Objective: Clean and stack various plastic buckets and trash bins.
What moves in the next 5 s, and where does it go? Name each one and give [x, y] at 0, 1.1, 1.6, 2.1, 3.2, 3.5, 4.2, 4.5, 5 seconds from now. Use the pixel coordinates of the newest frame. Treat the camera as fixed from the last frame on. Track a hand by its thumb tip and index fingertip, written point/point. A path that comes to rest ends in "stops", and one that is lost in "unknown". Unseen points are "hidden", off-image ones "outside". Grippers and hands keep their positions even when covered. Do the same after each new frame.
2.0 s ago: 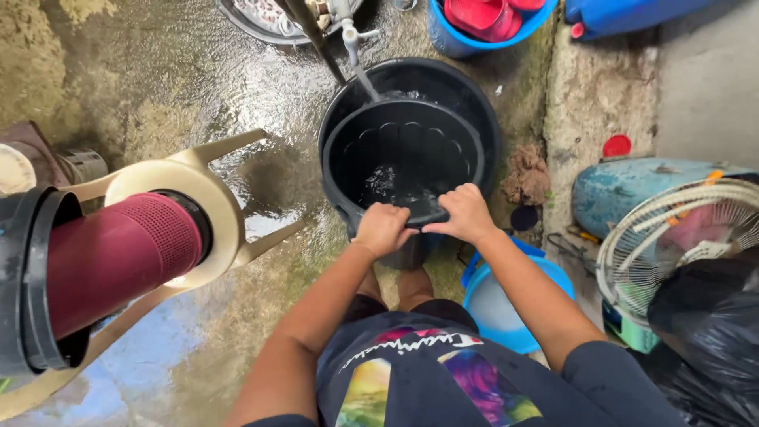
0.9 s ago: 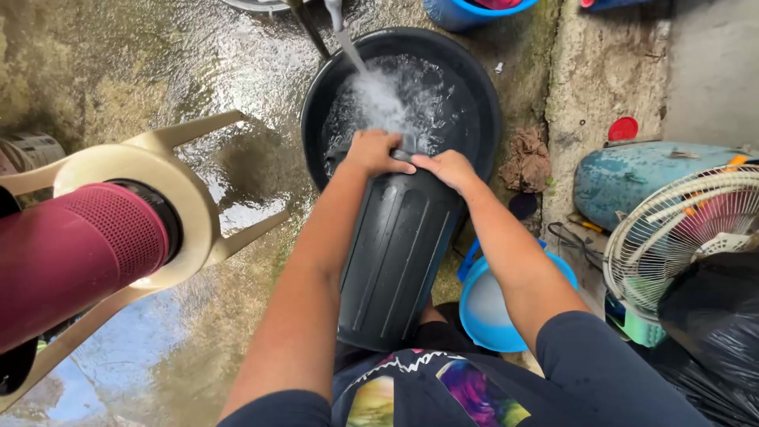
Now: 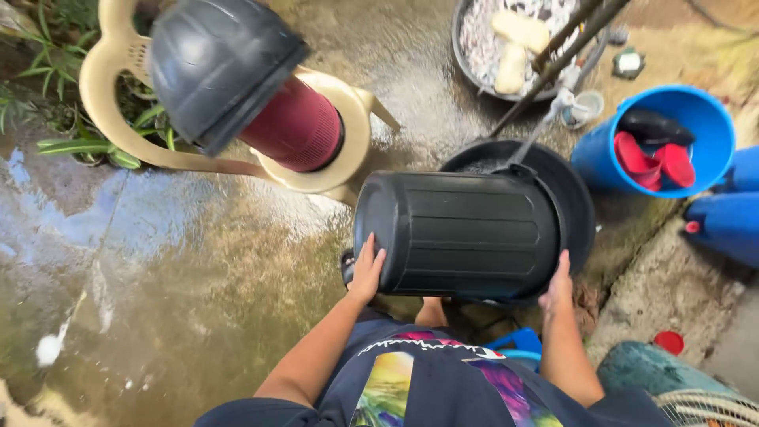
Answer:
black ribbed trash bin: [460, 235] [446, 47] [272, 135] [235, 164] [431, 209] stops
left hand: [381, 252]/[371, 236] [348, 214]/[317, 193] [280, 224]/[273, 223] [290, 247]/[280, 241] [353, 298]/[337, 279] [376, 322]/[382, 295] [429, 355]/[436, 341] [421, 393]/[426, 379] [411, 388]/[412, 385]
right hand: [566, 250]/[548, 258] [500, 177]/[460, 145] [412, 171]/[371, 173] [392, 185]/[380, 198] [440, 206]/[441, 212] [452, 295]/[448, 293] outside outside [380, 420]/[378, 414]

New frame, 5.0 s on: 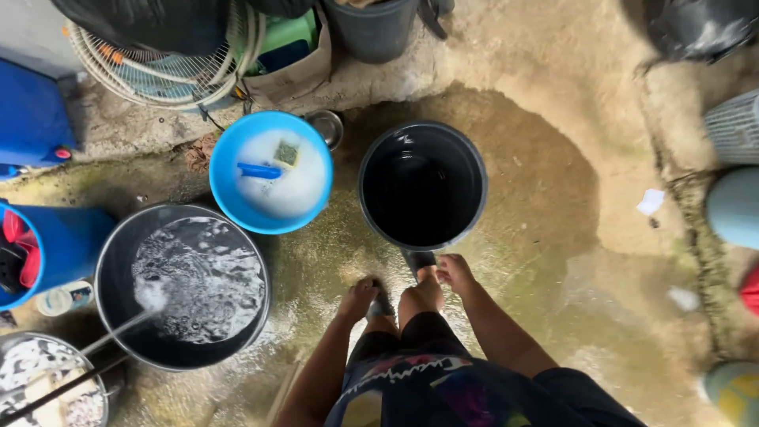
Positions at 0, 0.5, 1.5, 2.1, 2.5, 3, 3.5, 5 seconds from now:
smooth black plastic bucket: [422, 186] [456, 156] [324, 258] [297, 281] [257, 235] [248, 200] [213, 190] [229, 169]
left hand: [378, 294]/[378, 288] [390, 280]/[385, 270] [333, 306]/[319, 320] [302, 396]/[311, 376] [240, 344]/[254, 329] [206, 273]/[205, 285] [197, 266]/[197, 268] [144, 236]/[162, 228]
right hand: [441, 254]/[440, 255] [474, 223]/[476, 226] [355, 210]/[353, 196] [318, 273]/[297, 238] [240, 224]/[220, 189] [195, 170]/[188, 147] [212, 191]/[188, 168] [183, 215]/[155, 205]

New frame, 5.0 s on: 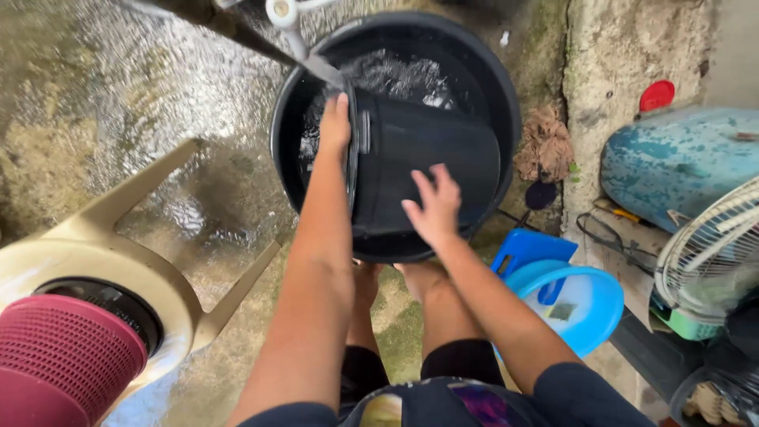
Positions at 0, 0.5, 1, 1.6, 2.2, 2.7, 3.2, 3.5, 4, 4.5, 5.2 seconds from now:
smooth black plastic bucket: [417, 164] [401, 129] [396, 125] [437, 116] [420, 178] [365, 251] [326, 275] [350, 240] [393, 166] [411, 143] [401, 162]
left hand: [341, 98]/[346, 104] [311, 137]/[313, 130] [322, 201]/[313, 202] [385, 186]/[383, 190] [399, 199]/[384, 189] [287, 300]/[298, 292] [312, 362]/[273, 358] [341, 323]/[298, 315] [369, 241]/[327, 226] [372, 214]/[347, 198] [341, 230]/[310, 215]
right hand: [405, 206]/[415, 172] [364, 95]/[359, 65] [346, 127]/[351, 97] [482, 185]/[496, 155] [447, 218]/[441, 204] [445, 270]/[431, 243] [420, 228]/[417, 203] [443, 209]/[444, 193] [471, 144]/[483, 137] [449, 163]/[460, 155] [466, 210]/[463, 207]

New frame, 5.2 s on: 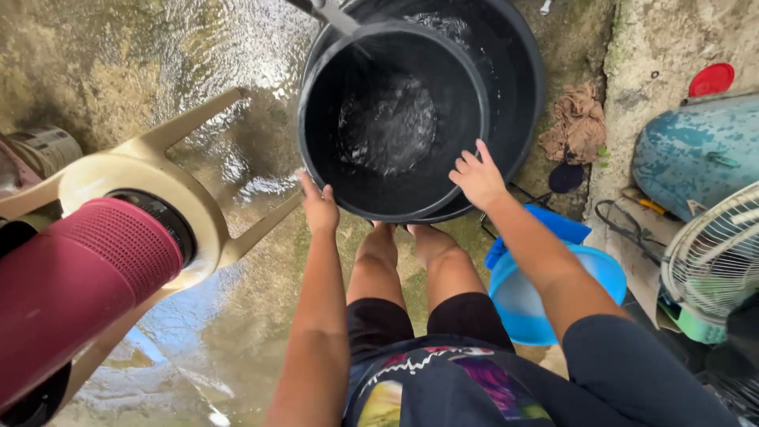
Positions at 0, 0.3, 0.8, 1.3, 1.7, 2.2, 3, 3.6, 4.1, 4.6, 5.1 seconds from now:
smooth black plastic bucket: [394, 122] [387, 116] [420, 134] [457, 216] [451, 225] [442, 159] [451, 73] [438, 81] [455, 78] [443, 76] [429, 176]
left hand: [330, 188]/[298, 170] [418, 231]/[402, 201] [436, 190]/[404, 189] [432, 174]/[411, 181] [434, 172]/[413, 184] [438, 160]/[416, 163] [382, 46]/[388, 60] [371, 148]/[359, 128] [384, 151]/[371, 123] [391, 137]/[372, 128] [407, 143]/[376, 139]
right hand: [458, 178]/[456, 175] [431, 189]/[428, 191] [448, 171]/[443, 164] [460, 166]/[441, 157] [465, 168]/[452, 166] [464, 156]/[451, 151] [458, 153]/[452, 150] [426, 133]/[422, 118] [389, 29]/[360, 27] [432, 171]/[434, 161] [449, 124]/[441, 118]

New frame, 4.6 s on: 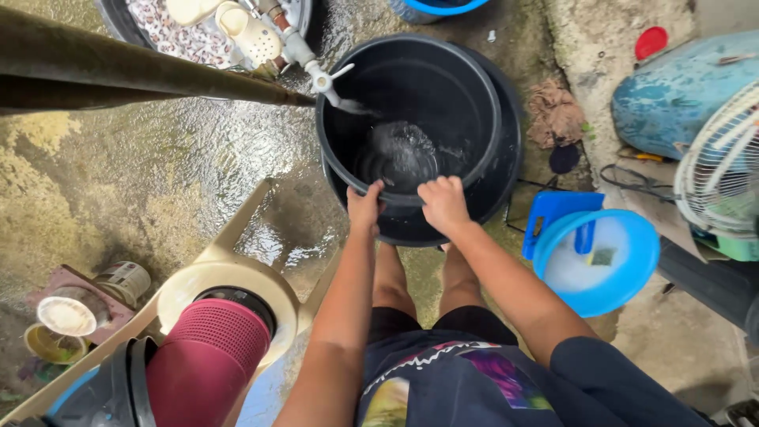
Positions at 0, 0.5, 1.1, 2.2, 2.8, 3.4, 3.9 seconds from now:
smooth black plastic bucket: [409, 125] [422, 211] [454, 209] [369, 121] [359, 120] [379, 193] [300, 260]
left hand: [382, 187]/[364, 183] [394, 189]/[368, 193] [341, 187]/[347, 199] [391, 186]/[388, 178] [389, 172]/[382, 164] [280, 278]/[289, 272] [277, 334]/[283, 314]
right hand: [425, 206]/[423, 196] [424, 163]/[416, 160] [584, 191]/[566, 193] [464, 218]/[461, 216] [464, 222]/[460, 218] [494, 191]/[473, 181] [380, 220]/[349, 205]

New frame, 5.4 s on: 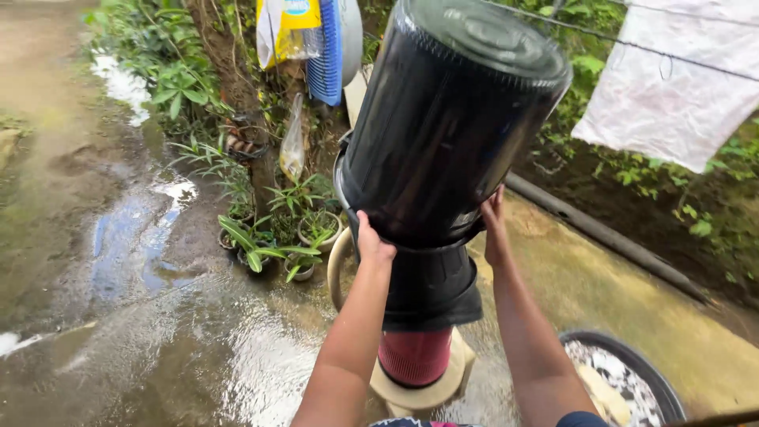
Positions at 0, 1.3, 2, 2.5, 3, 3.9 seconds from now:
smooth black plastic bucket: [448, 125] [415, 144] [375, 157] [387, 165] [395, 163] [435, 176]
left hand: [361, 209]/[384, 197] [359, 226]/[352, 221] [363, 258]/[337, 243] [366, 251]/[339, 241] [372, 245]/[341, 240] [476, 374]/[469, 332]
right hand: [486, 200]/[502, 180] [442, 240]/[459, 211] [440, 234]/[449, 200] [440, 234]/[451, 212] [449, 231]/[459, 210] [538, 389]/[552, 376]

